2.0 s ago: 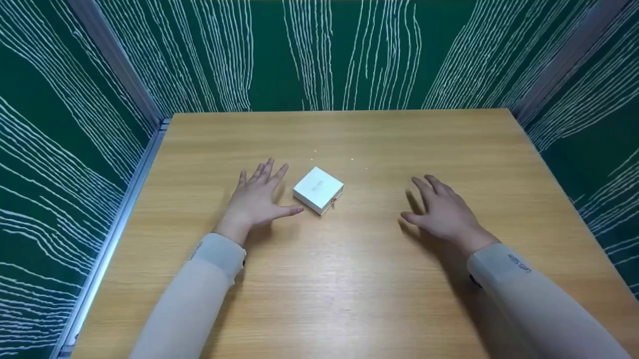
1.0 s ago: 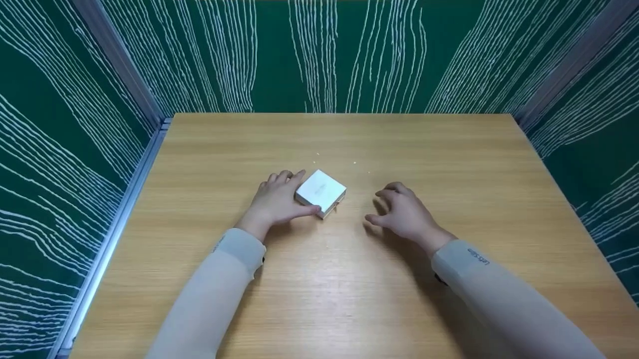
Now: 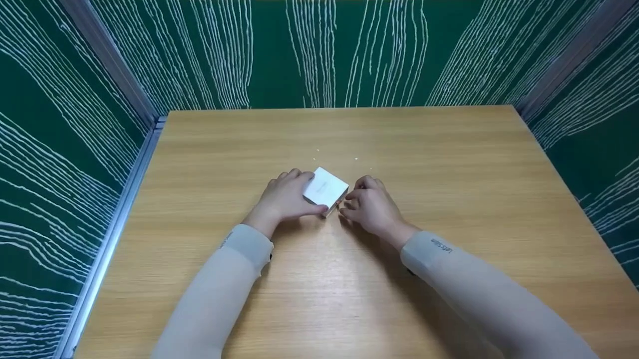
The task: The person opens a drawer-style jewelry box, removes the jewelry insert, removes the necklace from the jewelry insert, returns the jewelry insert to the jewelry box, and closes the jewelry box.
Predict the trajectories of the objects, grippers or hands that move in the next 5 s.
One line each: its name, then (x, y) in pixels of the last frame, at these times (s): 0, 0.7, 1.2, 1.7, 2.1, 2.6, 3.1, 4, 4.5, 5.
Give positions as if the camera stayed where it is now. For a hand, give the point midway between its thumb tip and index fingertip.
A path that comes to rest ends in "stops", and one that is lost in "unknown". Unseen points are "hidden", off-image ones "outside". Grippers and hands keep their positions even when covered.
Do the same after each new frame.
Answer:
right hand: (356, 205) (353, 201) (352, 201) (356, 202) (359, 205) (360, 207) (363, 210) (368, 213) (372, 216) (375, 218)

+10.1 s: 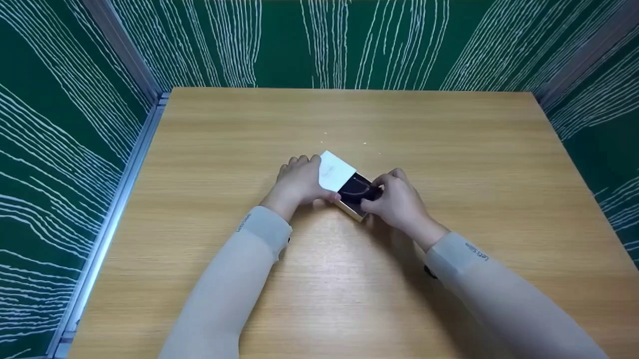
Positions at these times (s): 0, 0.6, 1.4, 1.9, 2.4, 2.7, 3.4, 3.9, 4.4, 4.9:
black jewelry insert: (359, 191) (367, 196) (369, 195) (374, 188) (374, 181) (376, 177) (376, 178) (375, 181) (375, 182) (378, 187)
thin chain necklace: (359, 188) (367, 194) (369, 193) (373, 186) (373, 179) (376, 176) (374, 176) (370, 180) (363, 179) (353, 180)
left hand: (343, 177) (342, 176) (343, 175) (352, 170) (368, 175) (376, 177) (372, 180) (365, 186) (355, 183) (343, 179)
right hand: (382, 194) (390, 194) (389, 199) (394, 192) (394, 184) (396, 181) (396, 183) (395, 185) (396, 185) (398, 190)

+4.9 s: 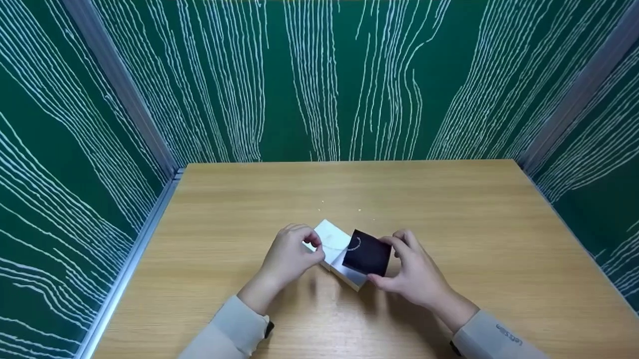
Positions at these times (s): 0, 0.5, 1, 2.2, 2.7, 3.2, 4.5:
black jewelry insert: (367, 253) (371, 254) (373, 258) (372, 277) (372, 276) (377, 270) (376, 268)
thin chain necklace: (342, 247) (333, 239) (328, 240) (280, 252) (289, 259) (280, 267) (293, 272)
left hand: (332, 247) (320, 242) (313, 241) (285, 238) (284, 238) (283, 241) (302, 257)
right hand: (386, 256) (388, 257) (391, 261) (389, 279) (391, 277) (396, 271) (395, 268)

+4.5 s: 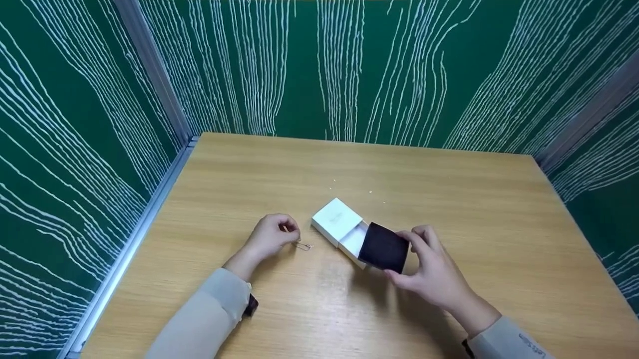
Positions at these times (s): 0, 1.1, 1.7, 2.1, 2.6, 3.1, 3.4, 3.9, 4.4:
black jewelry insert: (384, 248) (381, 247) (382, 245) (379, 245) (376, 243) (367, 238) (363, 237) stops
left hand: (312, 232) (318, 234) (327, 215) (332, 212) (337, 217) stops
right hand: (404, 251) (400, 251) (400, 248) (399, 247) (393, 248) (387, 247) (383, 247) (379, 246) (383, 241)

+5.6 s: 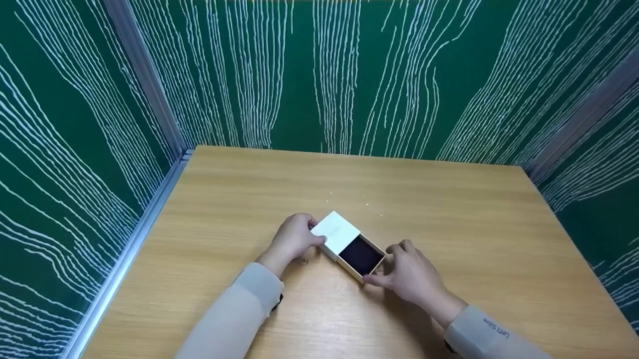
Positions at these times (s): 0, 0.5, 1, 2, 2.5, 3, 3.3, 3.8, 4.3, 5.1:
right hand: (388, 262) (384, 267) (380, 268) (370, 258) (364, 254) stops

